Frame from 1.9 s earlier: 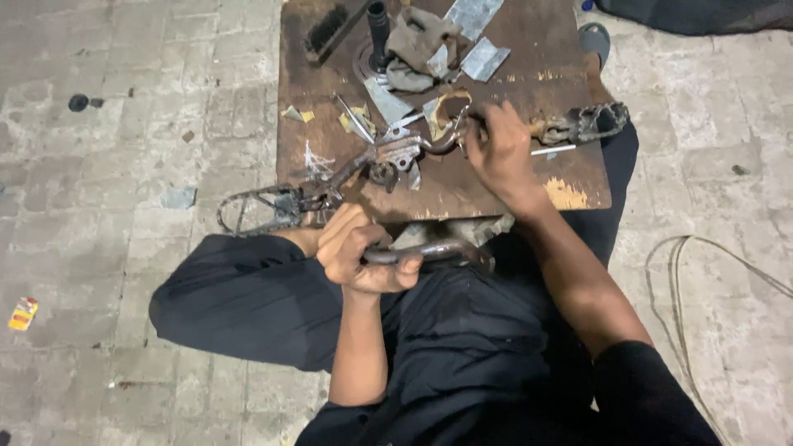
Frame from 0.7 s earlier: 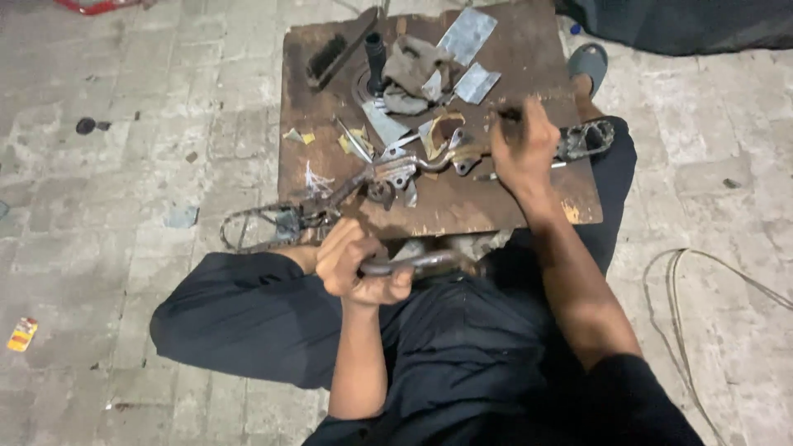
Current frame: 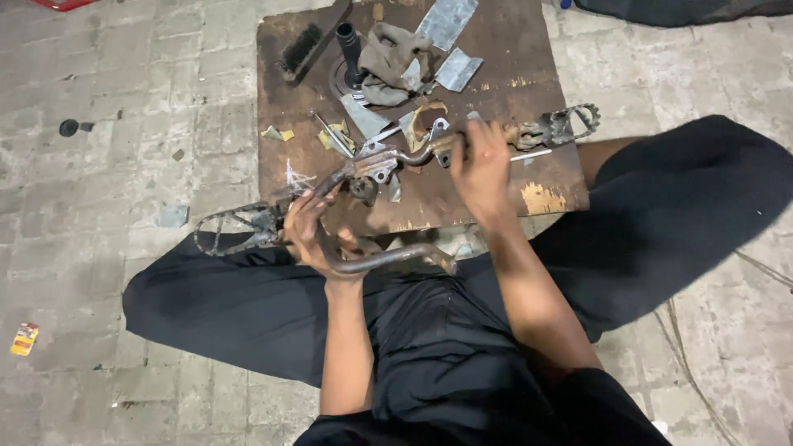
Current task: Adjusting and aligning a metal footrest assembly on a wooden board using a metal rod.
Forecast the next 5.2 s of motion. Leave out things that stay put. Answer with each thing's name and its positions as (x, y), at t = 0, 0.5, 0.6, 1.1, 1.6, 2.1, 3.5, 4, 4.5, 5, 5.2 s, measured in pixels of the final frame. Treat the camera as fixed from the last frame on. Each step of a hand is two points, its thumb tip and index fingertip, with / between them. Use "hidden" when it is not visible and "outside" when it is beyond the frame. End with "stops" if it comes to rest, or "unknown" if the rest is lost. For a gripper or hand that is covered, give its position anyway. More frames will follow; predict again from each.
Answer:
left hand: (351, 236)/(326, 203) (332, 222)/(320, 198) (337, 223)/(313, 216) (356, 223)/(315, 209) (343, 220)/(318, 205) (345, 220)/(318, 207) (345, 216)/(316, 204) (349, 210)/(317, 202) (343, 221)/(326, 215) (342, 248)/(334, 225) (354, 249)/(335, 222)
right hand: (456, 141)/(460, 133) (462, 129)/(475, 114) (478, 122)/(480, 115) (454, 131)/(466, 131) (439, 147)/(440, 146) (449, 143)/(451, 139) (442, 139)/(437, 133) (444, 134)/(445, 127) (494, 118)/(496, 115) (478, 130)/(480, 129) (476, 135)/(473, 134)

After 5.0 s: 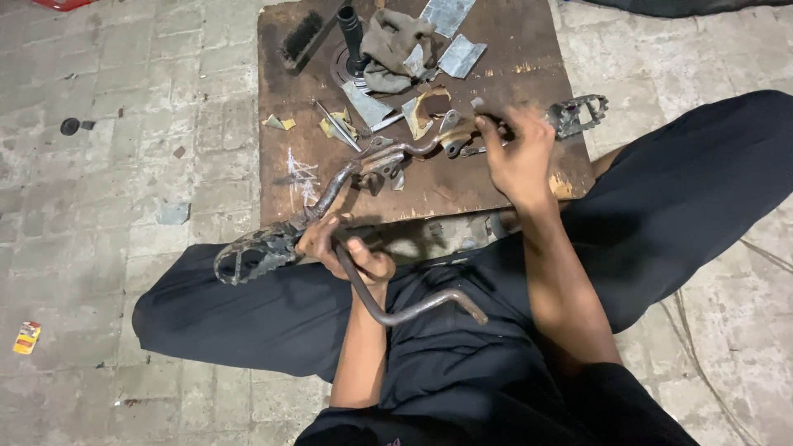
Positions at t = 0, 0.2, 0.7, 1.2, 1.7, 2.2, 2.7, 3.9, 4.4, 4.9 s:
thin silver metal rod: (476, 151) (476, 151) (476, 151) (476, 151) (476, 151) (476, 151) (500, 161) (493, 177) (473, 179) (478, 176)
left hand: (340, 243)/(331, 220) (352, 244)/(332, 217) (353, 242)/(342, 226) (351, 241)/(341, 227) (356, 234)/(340, 223) (355, 186)/(302, 164) (338, 158)/(282, 145) (343, 194)/(308, 183) (343, 197)/(316, 187) (345, 196)/(322, 189)
right hand: (476, 120)/(478, 118) (474, 124)/(471, 123) (471, 127)/(473, 123) (460, 126)/(466, 118) (480, 120)/(486, 116) (496, 158)/(500, 150) (498, 143)/(501, 142) (482, 135)/(465, 133) (467, 147)/(456, 161) (459, 147)/(453, 157)

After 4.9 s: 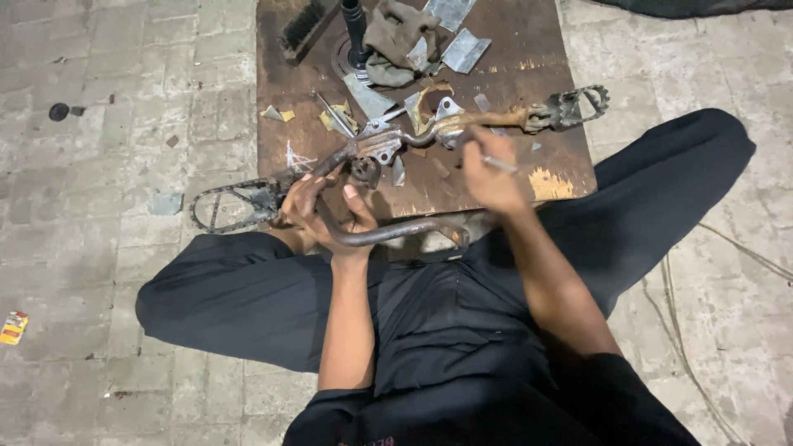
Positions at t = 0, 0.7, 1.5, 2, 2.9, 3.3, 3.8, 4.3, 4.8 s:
thin silver metal rod: (492, 161) (513, 137) (515, 145) (505, 158) (509, 147) (507, 141) (516, 143) (518, 153) (506, 147)
left hand: (347, 185)/(323, 177) (343, 184)/(322, 177) (336, 184)/(327, 183) (337, 185)/(329, 186) (329, 192)/(327, 182) (331, 200)/(327, 180) (317, 239)/(330, 186) (319, 242)/(318, 186) (329, 223)/(320, 220)
right hand: (462, 139)/(455, 149) (500, 122)/(487, 127) (498, 126)/(479, 138) (490, 130)/(481, 144) (494, 119)/(473, 130) (492, 115)/(478, 131) (502, 122)/(485, 133) (509, 120)/(504, 120) (486, 132)/(483, 128)

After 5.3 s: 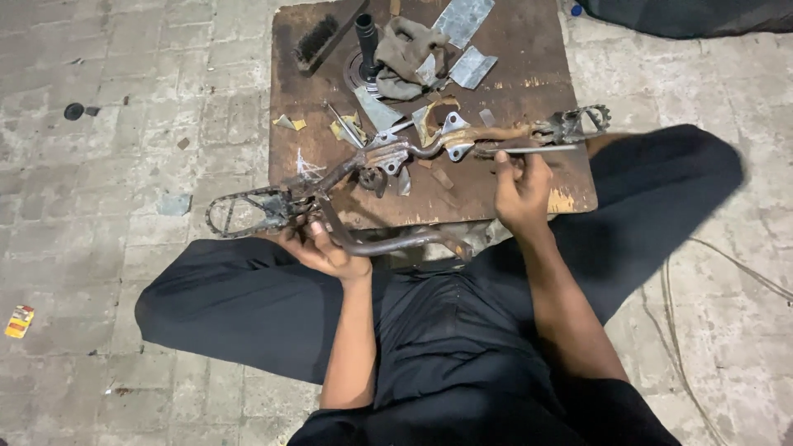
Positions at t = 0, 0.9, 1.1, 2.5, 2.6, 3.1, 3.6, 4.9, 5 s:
thin silver metal rod: (529, 150) (531, 148) (528, 148) (423, 99) (420, 94) (400, 93) (421, 70) (443, 139) (411, 140)
left hand: (314, 231)/(303, 218) (254, 240)/(252, 202) (298, 200)/(228, 206) (195, 211)/(237, 202) (156, 202)/(208, 143) (226, 193)/(249, 88) (300, 188)/(301, 114) (303, 142)/(306, 147) (311, 141)/(309, 155)
right hand: (506, 154)/(499, 155) (508, 161)/(504, 168) (504, 161)/(505, 169) (401, 145)/(404, 161) (400, 139)/(400, 156) (386, 144)/(390, 145) (390, 125)/(390, 143) (402, 144)/(407, 141) (394, 146)/(398, 141)

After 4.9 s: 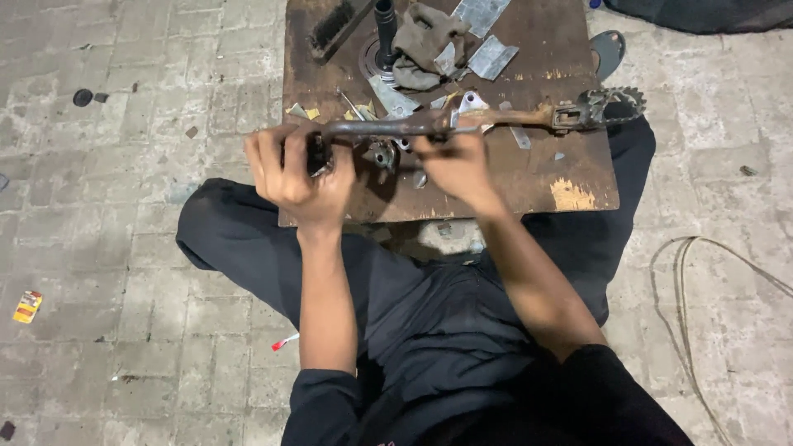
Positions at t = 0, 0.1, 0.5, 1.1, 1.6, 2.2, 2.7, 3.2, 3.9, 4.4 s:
thin silver metal rod: (456, 131) (425, 132) (431, 126) (468, 126) (517, 124) (543, 120) (527, 117) (496, 141) (528, 130) (530, 131)
left hand: (319, 124)/(323, 129) (328, 122)/(326, 136) (346, 146)/(329, 171) (334, 133)/(314, 159) (340, 136)/(298, 143) (338, 134)/(293, 137) (336, 135)/(293, 141) (318, 135)/(301, 148) (322, 135)/(298, 127) (352, 136)/(280, 96)
right hand: (415, 135)/(421, 132) (407, 137)/(411, 132) (398, 128)/(400, 116) (440, 127)/(438, 118) (500, 120)/(490, 114) (509, 126)/(499, 121) (511, 120)/(501, 111) (472, 142)/(462, 134) (490, 122)/(489, 118) (493, 124)/(489, 116)

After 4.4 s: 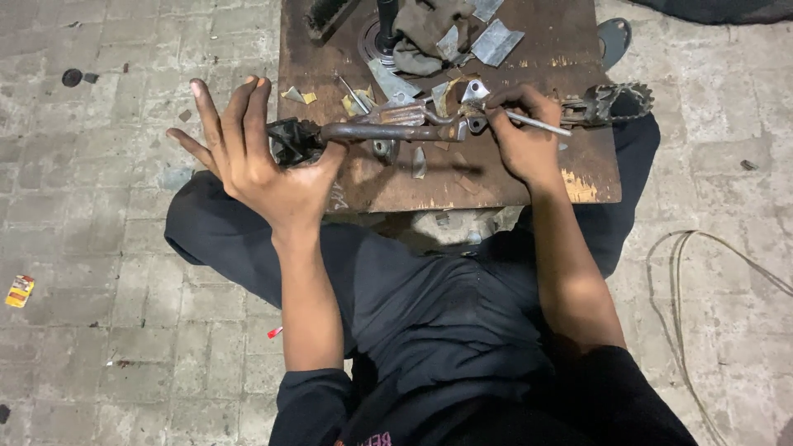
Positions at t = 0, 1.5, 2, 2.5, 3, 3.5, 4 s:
left hand: (347, 127)/(272, 83) (338, 129)/(310, 78) (343, 132)/(328, 82) (370, 138)/(261, 86) (360, 134)/(214, 95) (342, 121)/(278, 93) (342, 142)/(324, 105)

